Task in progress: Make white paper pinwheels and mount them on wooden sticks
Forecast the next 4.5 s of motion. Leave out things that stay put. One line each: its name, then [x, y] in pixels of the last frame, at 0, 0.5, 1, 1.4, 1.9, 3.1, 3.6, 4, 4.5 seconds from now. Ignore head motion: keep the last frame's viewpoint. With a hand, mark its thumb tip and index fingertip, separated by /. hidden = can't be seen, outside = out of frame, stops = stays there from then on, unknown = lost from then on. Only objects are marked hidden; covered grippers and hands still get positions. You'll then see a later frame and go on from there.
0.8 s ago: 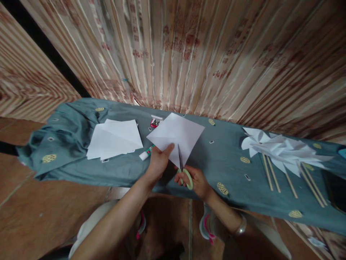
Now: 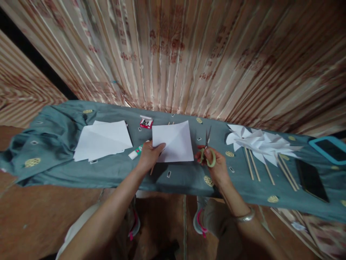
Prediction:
creased white paper square: [172, 142] [173, 132] [171, 131] [171, 130] [172, 131] [172, 130] [172, 130] [160, 129] [183, 157]
scissors with pale green handles: [207, 147] [180, 164] [178, 163] [178, 160] [179, 160] [179, 160] [177, 162] [183, 174] [205, 151]
left hand: [165, 145]/[166, 146] [168, 141]/[168, 144] [172, 140]/[172, 141] [172, 141]/[172, 140] [172, 142]/[172, 140] [173, 143]/[172, 141] [172, 141]/[172, 141] [158, 138]/[158, 137] [174, 158]/[172, 156]
right hand: [205, 148]/[199, 149] [175, 167]/[172, 176] [171, 167]/[170, 168] [172, 164]/[170, 168] [173, 164]/[172, 168] [170, 165]/[172, 166] [171, 167]/[170, 167] [183, 186]/[179, 182] [195, 157]/[196, 154]

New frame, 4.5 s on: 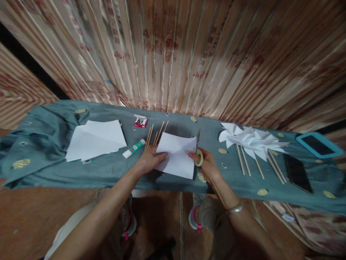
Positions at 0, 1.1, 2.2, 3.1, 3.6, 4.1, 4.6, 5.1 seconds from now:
creased white paper square: [176, 155] [158, 132] [165, 134] [166, 135] [165, 134] stops
scissors with pale green handles: [197, 148] [184, 163] [178, 162] [178, 161] [177, 161] stops
left hand: [168, 156]/[166, 154] [157, 138]/[155, 135] [162, 138]/[159, 133] [162, 138]/[160, 134] [162, 138]/[160, 134] [162, 138]/[160, 134] [162, 138]/[160, 134] [159, 138]/[157, 135]
right hand: [188, 154]/[190, 152] [186, 168]/[178, 171] [175, 168]/[173, 168] [174, 169]/[172, 168] [173, 169]/[172, 168] [173, 170]/[172, 168] [173, 170]/[172, 168] [171, 173]/[170, 171]

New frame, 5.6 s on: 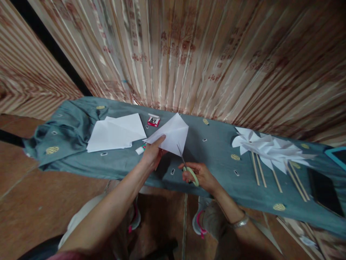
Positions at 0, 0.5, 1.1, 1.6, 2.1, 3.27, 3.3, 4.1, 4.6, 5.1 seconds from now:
creased white paper square: [172, 134] [167, 131] [166, 129] [165, 129] [165, 129] [170, 132] [170, 132] [170, 132] [171, 134] [172, 135]
left hand: [167, 136]/[164, 135] [159, 134]/[158, 134] [159, 132]/[157, 132] [159, 132]/[157, 132] [158, 133]/[156, 133] [162, 135]/[160, 135] [162, 136]/[160, 135] [162, 136]/[161, 135] [164, 137]/[162, 136] [165, 137]/[163, 137]

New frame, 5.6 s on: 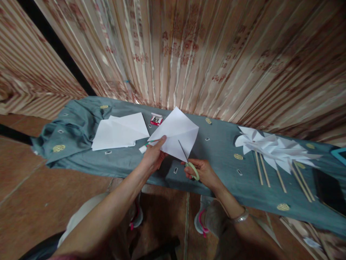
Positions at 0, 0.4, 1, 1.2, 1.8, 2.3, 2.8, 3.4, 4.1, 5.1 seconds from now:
creased white paper square: [175, 134] [176, 134] [176, 135] [176, 135] [175, 135] [176, 135] [176, 135] [175, 134] [168, 128] [194, 143]
scissors with pale green handles: [188, 161] [187, 161] [187, 161] [188, 161] [187, 161] [187, 161] [188, 161] [187, 162] [208, 157] [214, 143]
left hand: [168, 136]/[167, 136] [169, 137]/[168, 137] [169, 137]/[167, 136] [169, 136]/[167, 136] [169, 137]/[168, 137] [169, 137]/[167, 138] [169, 137]/[167, 137] [169, 136]/[167, 136] [161, 133]/[160, 128] [195, 157]/[196, 150]
right hand: [182, 170]/[181, 167] [182, 170]/[181, 168] [181, 170]/[181, 168] [182, 170]/[181, 168] [182, 169]/[183, 171] [181, 170]/[184, 171] [182, 169]/[183, 170] [182, 170]/[181, 168] [206, 160]/[200, 160] [203, 147]/[206, 143]

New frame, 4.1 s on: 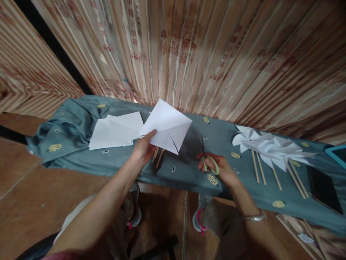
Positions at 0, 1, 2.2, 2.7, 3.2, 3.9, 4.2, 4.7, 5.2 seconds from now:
creased white paper square: [165, 127] [192, 142] [167, 117] [174, 121] stops
scissors with pale green handles: [205, 155] [212, 142] [183, 160] [184, 157] stops
left hand: [158, 132]/[157, 127] [193, 155]/[193, 149] [166, 127]/[162, 126] [172, 131]/[169, 129] [173, 132]/[171, 132] [174, 132]/[172, 131] [173, 132]/[171, 133] [173, 132]/[171, 130] [172, 132]/[171, 129]
right hand: [203, 158]/[198, 158] [201, 146]/[203, 142] [177, 167]/[176, 165] [178, 162]/[177, 162] stops

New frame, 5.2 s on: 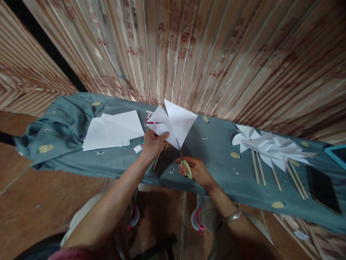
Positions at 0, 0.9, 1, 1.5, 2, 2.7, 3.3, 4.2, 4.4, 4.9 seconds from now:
left hand: [170, 133]/[169, 129] [171, 133]/[168, 129] [172, 133]/[169, 131] [175, 138]/[171, 138] [177, 138]/[172, 140] [176, 137]/[172, 138] [176, 138]/[172, 140] [177, 140]/[173, 142] [177, 140]/[172, 143] [178, 142]/[175, 142]

